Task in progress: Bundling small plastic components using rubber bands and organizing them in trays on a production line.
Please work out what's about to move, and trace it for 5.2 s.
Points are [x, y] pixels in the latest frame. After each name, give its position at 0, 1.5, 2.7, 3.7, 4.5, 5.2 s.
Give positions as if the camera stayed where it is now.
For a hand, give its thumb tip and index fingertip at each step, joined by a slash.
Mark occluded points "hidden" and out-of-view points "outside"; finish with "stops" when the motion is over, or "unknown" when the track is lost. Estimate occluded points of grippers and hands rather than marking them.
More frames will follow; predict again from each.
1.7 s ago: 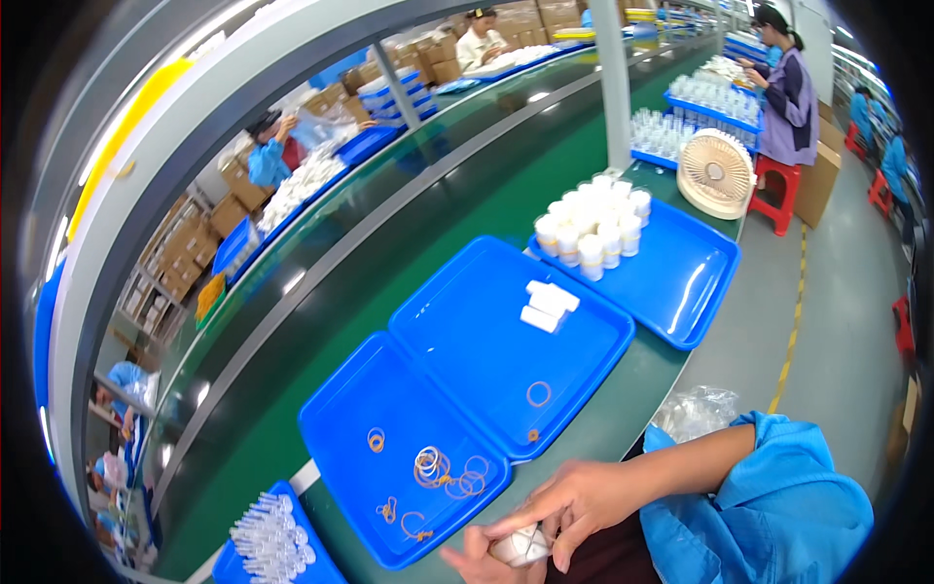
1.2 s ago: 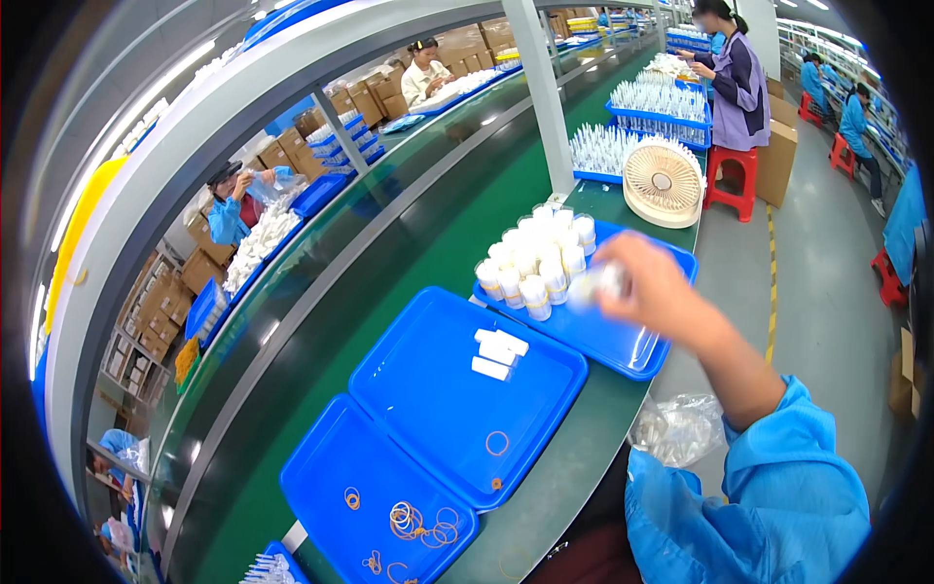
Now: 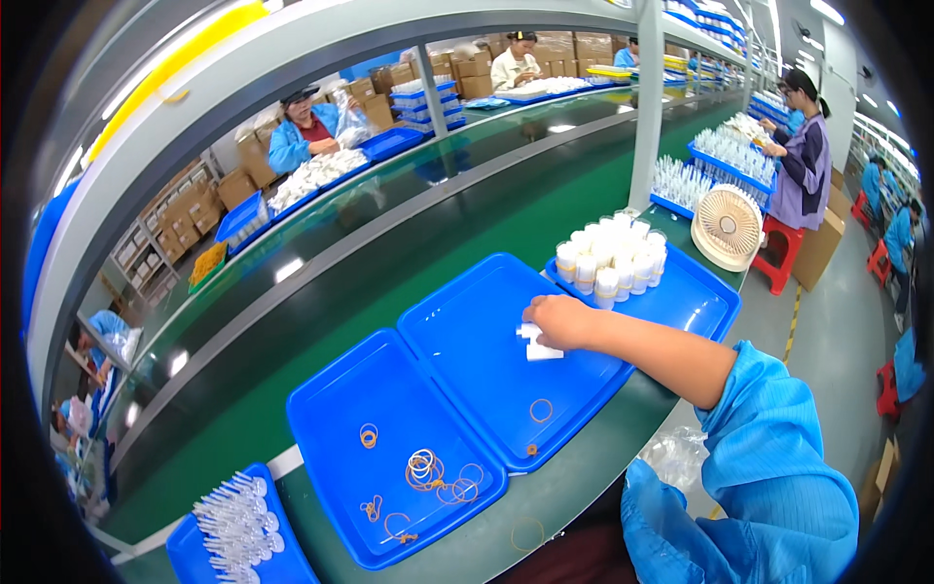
clear pronged holder for a bundle of white pieces: hidden [528, 544] [495, 524] [506, 551] [477, 530] [488, 525]
white plastic piece: hidden [560, 496] [508, 511] hidden [489, 519] [499, 516]
white plastic piece: hidden [527, 405] [506, 463] [512, 538] [464, 520] [470, 516]
white plastic piece: hidden [470, 384] [470, 384] [470, 384] [484, 423] [499, 463]
left hand: outside [536, 560]/[537, 556] [509, 549]/[509, 542] [515, 559]/[492, 545] [489, 554]/[486, 548] [500, 555]/[501, 548]
right hand: [543, 339]/[532, 324] [555, 491]/[554, 484] [511, 467]/[485, 444] [528, 543]/[510, 531] [518, 348]/[494, 339] [481, 473]/[475, 460]

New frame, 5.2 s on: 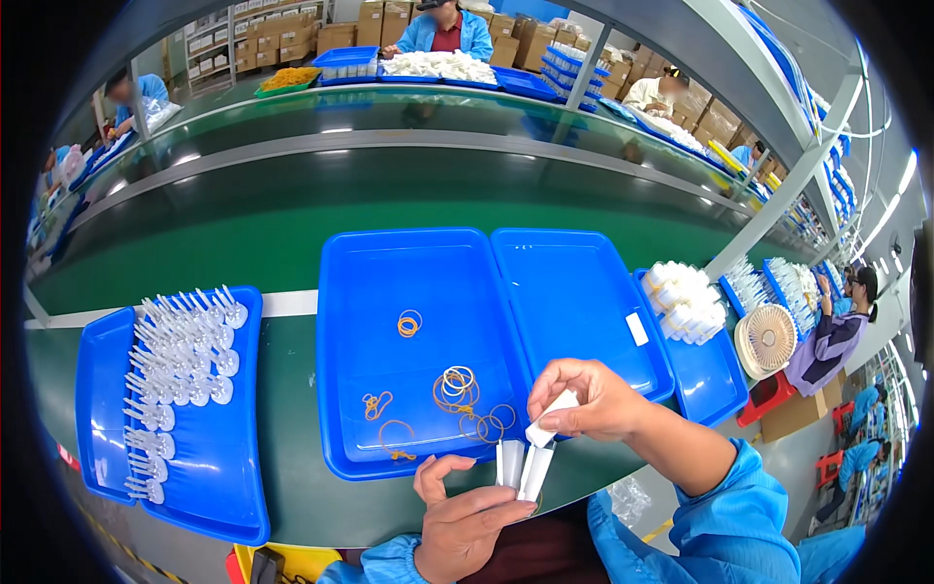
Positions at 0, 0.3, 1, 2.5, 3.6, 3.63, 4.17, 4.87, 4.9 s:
clear pronged holder for a bundle of white pieces: [517, 479] [517, 482] [541, 516] [519, 492] [427, 518] [424, 512] [394, 475] [416, 503] [410, 496]
white plastic piece: [552, 418] [550, 427] [561, 509] hidden hidden hidden hidden hidden hidden
white plastic piece: [636, 328] [636, 328] [636, 328] [544, 457] hidden hidden hidden hidden hidden
white rubber band: [457, 380] [457, 380] [457, 380] [457, 380] [457, 377] [455, 377] [441, 442] [480, 405] [517, 403]
left hand: [511, 516]/[526, 509] [510, 512]/[526, 510] [537, 530]/[530, 517] [525, 522]/[529, 511] [479, 536]/[457, 506] [475, 528]/[452, 501] [435, 477]/[414, 450] [457, 522]/[437, 491] [456, 509]/[433, 478]
right hand: [544, 420]/[536, 404] [539, 438]/[536, 424] [557, 522]/[550, 506] [539, 440]/[536, 441] [462, 390]/[470, 379] [463, 390]/[470, 381] [465, 435]/[465, 425] [532, 360]/[504, 369] [514, 356]/[496, 362]

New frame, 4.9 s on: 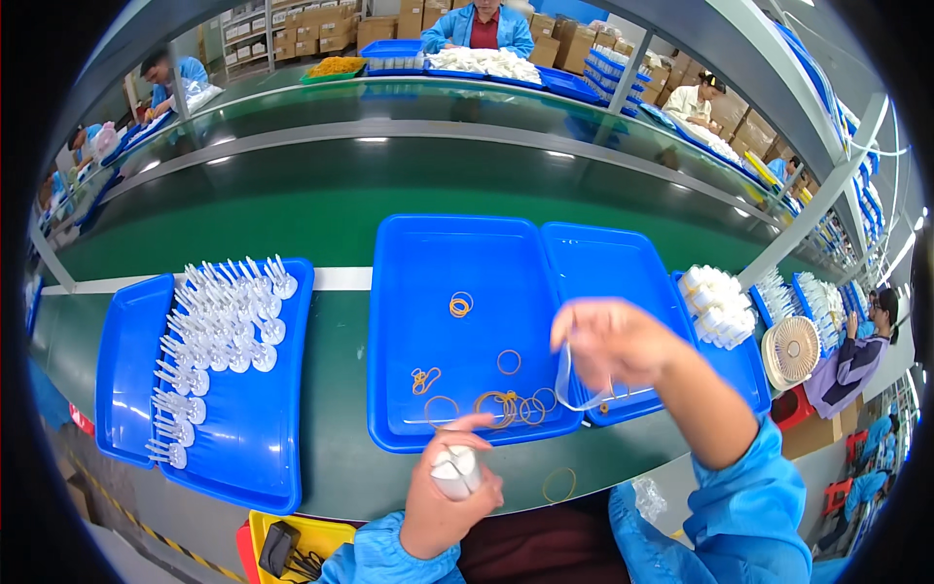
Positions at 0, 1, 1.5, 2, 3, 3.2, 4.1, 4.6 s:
clear pronged holder for a bundle of white pieces: [455, 472] [439, 464] [528, 506] [555, 478] [719, 397] [750, 362] hidden hidden
white rubber band: [571, 383] [694, 215] stops
thin yellow rubber band: hidden [502, 425] [550, 476] [554, 497] hidden hidden hidden hidden
left hand: [499, 486]/[481, 454] [488, 471]/[470, 441] [542, 507]/[508, 435] [568, 481]/[510, 392] [410, 442]/[411, 382] [395, 435]/[401, 384] [417, 394]/[421, 383] [452, 427]/[451, 369]
right hand: [570, 338]/[551, 344] [520, 421]/[521, 413] [627, 514]/[575, 503] [619, 471]/[582, 426] [720, 377]/[726, 379] [756, 338]/[764, 343] [714, 369]/[726, 336] [528, 417]/[496, 368]

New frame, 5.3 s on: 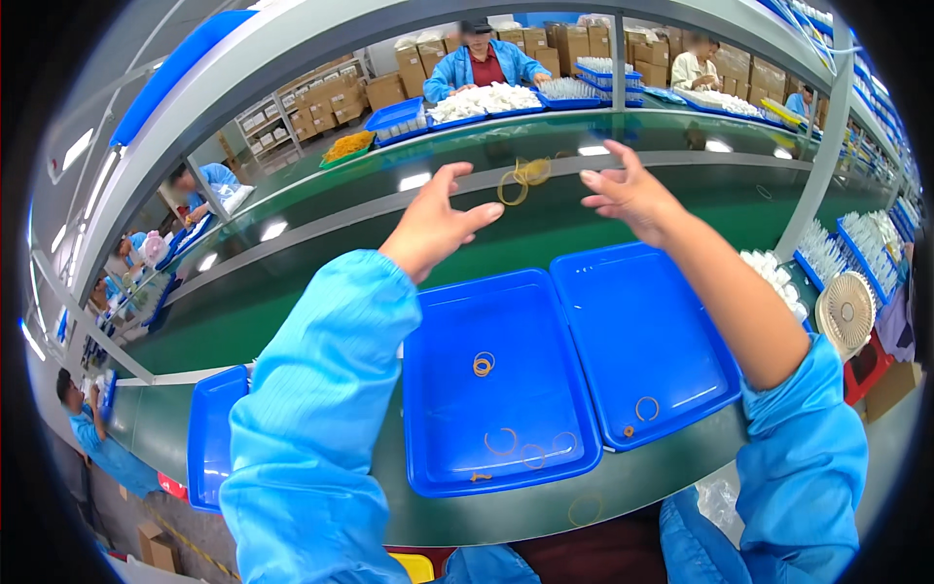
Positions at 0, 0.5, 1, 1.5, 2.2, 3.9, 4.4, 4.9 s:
bunch of orange rubber bands: [525, 177] [612, 191] stops
coiled orange rubber band: [483, 364] [491, 363] [489, 306] [485, 230] hidden hidden hidden hidden
orange rubber band loop: [647, 409] [640, 403] [625, 425] hidden hidden hidden hidden hidden
dark blue plastic tray: [496, 380] [496, 380] [496, 380] [496, 380] [371, 204] [253, 347] hidden hidden
lighter blue plastic tray: [645, 343] [645, 343] [645, 343] [645, 343] [663, 178] [504, 150] [497, 155] [547, 159]
left hand: [497, 208]/[468, 174] [491, 374]/[487, 368] [490, 457]/[492, 446] [489, 371]/[479, 311] [298, 215]/[297, 219] [187, 445]/[172, 421] unknown
right hand: [585, 176]/[606, 149] [641, 412]/[644, 403] [632, 437]/[631, 430] [667, 359]/[656, 297] [719, 136]/[710, 136] [521, 119]/[518, 121] [521, 129]/[515, 130] [577, 127]/[571, 130]

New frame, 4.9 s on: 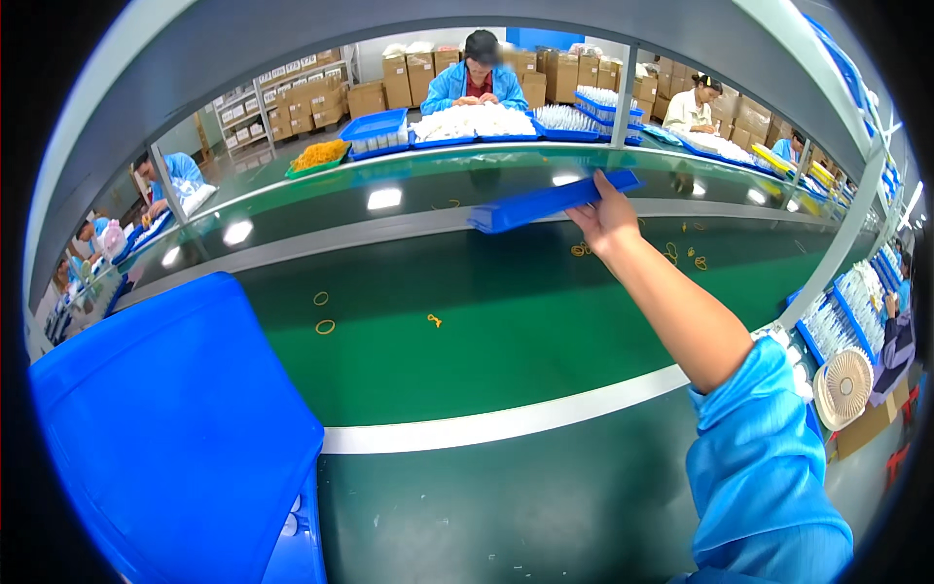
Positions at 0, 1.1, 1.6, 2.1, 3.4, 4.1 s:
dark blue plastic tray: hidden [476, 532] [458, 515] [461, 500] stops
lighter blue plastic tray: [552, 201] [649, 479] [661, 465] [667, 459] stops
clear plastic bag of white pieces: [709, 575] [709, 575] [709, 575] [709, 575] [780, 578] outside
right hand: [601, 170]/[590, 172] [679, 562]/[675, 558] [638, 554]/[641, 544] outside/[637, 578] [788, 561]/[771, 567] unknown

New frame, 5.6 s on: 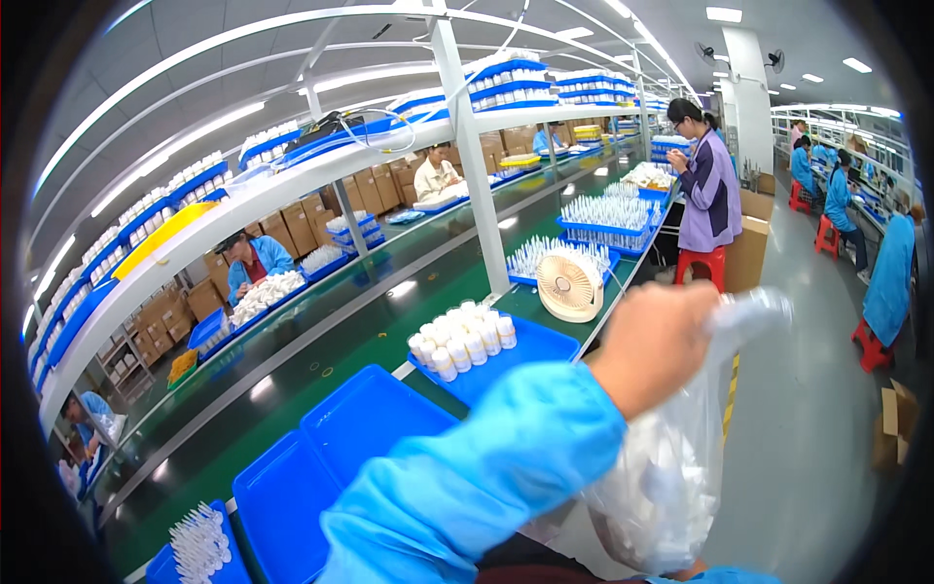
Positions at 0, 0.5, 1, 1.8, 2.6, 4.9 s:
clear plastic bag of white pieces: [660, 467] [517, 460] [396, 447] [335, 467] [396, 474] [353, 390]
left hand: [700, 321]/[701, 318] [235, 245]/[259, 285] [141, 367]/[165, 374] [216, 485]/[224, 491] [217, 488]/[218, 491] [197, 420]/[206, 416]

